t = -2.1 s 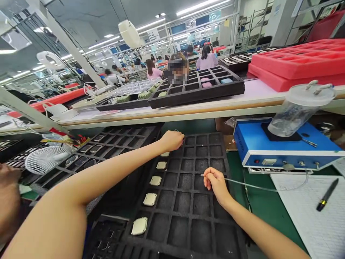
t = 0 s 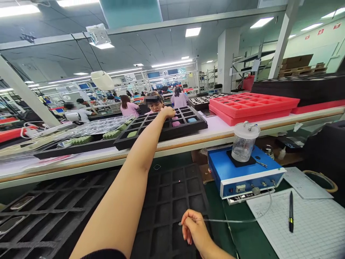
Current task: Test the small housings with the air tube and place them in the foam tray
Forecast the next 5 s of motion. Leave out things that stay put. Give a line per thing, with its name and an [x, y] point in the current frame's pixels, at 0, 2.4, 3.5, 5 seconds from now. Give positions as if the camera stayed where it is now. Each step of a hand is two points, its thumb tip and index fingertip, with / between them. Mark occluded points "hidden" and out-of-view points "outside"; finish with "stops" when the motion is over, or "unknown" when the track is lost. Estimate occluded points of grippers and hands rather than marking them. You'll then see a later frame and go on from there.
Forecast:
clear air tube: [233, 221] [231, 217] [217, 230] [206, 231]
small beige housing: hidden hidden [169, 224] [174, 230]
right hand: [186, 221]/[182, 224] [184, 224]/[182, 228] [186, 226]/[184, 230] [183, 229]/[181, 234]

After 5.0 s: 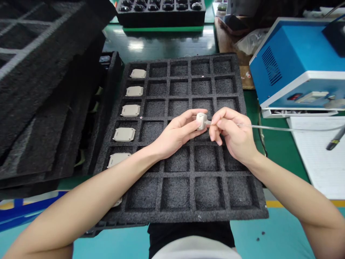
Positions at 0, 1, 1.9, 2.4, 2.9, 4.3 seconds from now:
clear air tube: [275, 128] [252, 129] [287, 130] [286, 131] [282, 131] [288, 128]

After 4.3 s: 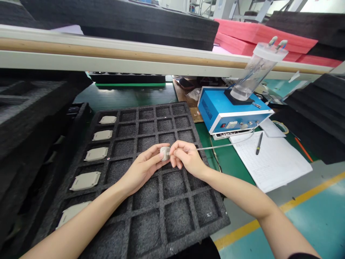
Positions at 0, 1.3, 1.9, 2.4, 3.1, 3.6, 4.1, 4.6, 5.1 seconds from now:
clear air tube: [216, 147] [216, 147] [215, 147] [215, 147] [215, 147] [215, 148] [215, 148] [215, 148] [224, 154]
small beige housing: [165, 153] [165, 154] [165, 154] [165, 154] [165, 154] [165, 155] [165, 154] [165, 153] [158, 152]
left hand: [166, 152]/[171, 146] [165, 153]/[170, 146] [165, 153]/[170, 146] [165, 153]/[170, 147] [166, 153]/[171, 147] [165, 153]/[171, 147] [166, 153]/[170, 147] [166, 154]/[171, 147] [153, 148]/[162, 145]
right hand: [173, 153]/[172, 155] [174, 154]/[172, 155] [174, 154]/[172, 155] [174, 154]/[171, 156] [174, 154]/[172, 155] [174, 154]/[172, 155] [174, 154]/[172, 156] [174, 154]/[172, 157] [180, 149]/[179, 151]

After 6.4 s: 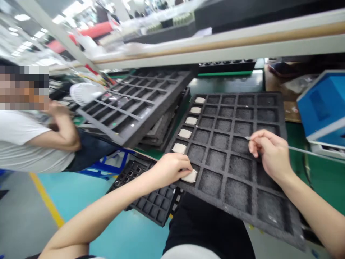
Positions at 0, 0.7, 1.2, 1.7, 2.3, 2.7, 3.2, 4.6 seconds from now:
clear air tube: [299, 150] [327, 155] [331, 157] [334, 157] [331, 158] [322, 154] [323, 155] [312, 152]
small beige housing: hidden hidden hidden [235, 187] [239, 135] [230, 132] [230, 138] [239, 137]

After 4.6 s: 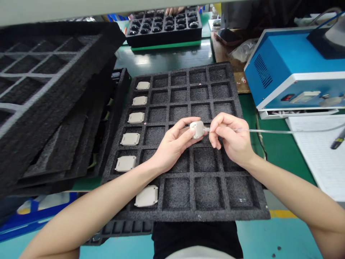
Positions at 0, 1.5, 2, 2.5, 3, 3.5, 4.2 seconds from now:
clear air tube: [275, 132] [261, 130] [261, 129] [282, 127] stops

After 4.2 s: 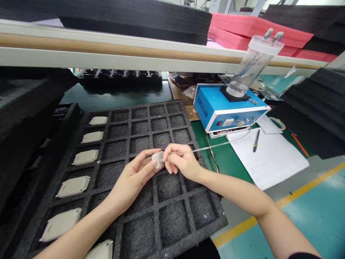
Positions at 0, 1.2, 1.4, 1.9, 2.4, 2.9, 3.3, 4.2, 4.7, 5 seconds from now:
clear air tube: [212, 147] [212, 146] [212, 146] [212, 146] [213, 147] [217, 156] [209, 156] [202, 156] [213, 153] [223, 153]
small beige housing: [158, 160] [158, 160] [158, 160] [158, 160] [159, 159] [142, 160] [96, 205] [105, 209] stops
left hand: [159, 158]/[162, 152] [159, 158]/[162, 152] [158, 159]/[161, 152] [158, 159]/[162, 151] [158, 158]/[161, 152] [138, 159]/[148, 154] [93, 208]/[94, 196] unknown
right hand: [168, 159]/[165, 161] [168, 159]/[165, 162] [167, 159]/[165, 162] [167, 159]/[166, 162] [167, 159]/[166, 162] [176, 151]/[175, 154] [176, 153]/[175, 157] [174, 156]/[174, 157] [171, 153]/[171, 157] [169, 153]/[170, 158]

